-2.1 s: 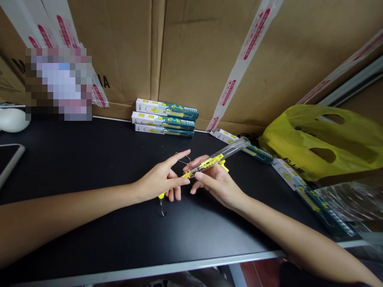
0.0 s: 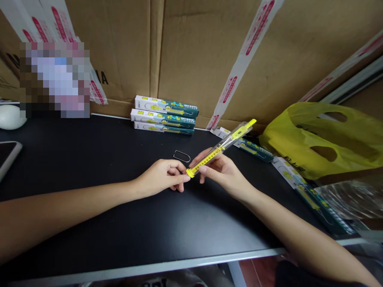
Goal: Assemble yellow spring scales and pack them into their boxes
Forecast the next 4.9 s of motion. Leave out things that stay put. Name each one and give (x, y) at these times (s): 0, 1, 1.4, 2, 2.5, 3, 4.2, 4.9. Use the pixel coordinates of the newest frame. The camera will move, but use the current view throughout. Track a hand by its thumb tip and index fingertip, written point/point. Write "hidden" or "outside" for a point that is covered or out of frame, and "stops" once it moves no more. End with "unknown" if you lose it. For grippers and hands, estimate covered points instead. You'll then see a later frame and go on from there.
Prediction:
clear spring scale tube: (219, 148) (216, 149) (212, 152) (190, 137) (188, 149) stops
yellow scale rod with spring and hook: (220, 148) (217, 149) (212, 152) (191, 137) (189, 149) stops
left hand: (190, 178)/(187, 180) (189, 173)/(185, 177) (191, 171)/(186, 182) (171, 154)/(167, 163) (159, 147)/(155, 157) (159, 147)/(155, 157) (158, 141)/(154, 152) (159, 142)/(156, 151)
right hand: (199, 168)/(198, 161) (198, 166)/(195, 159) (193, 171)/(191, 164) (211, 164)/(207, 159) (219, 152)/(226, 150) (223, 151)/(230, 147) (226, 148)/(225, 145) (221, 168)/(219, 163)

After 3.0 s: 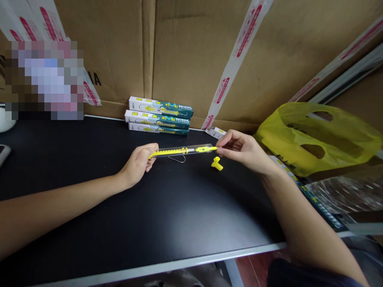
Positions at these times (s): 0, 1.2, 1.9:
right hand: (216, 152)/(223, 147) (219, 148)/(219, 145) (216, 168)/(214, 163)

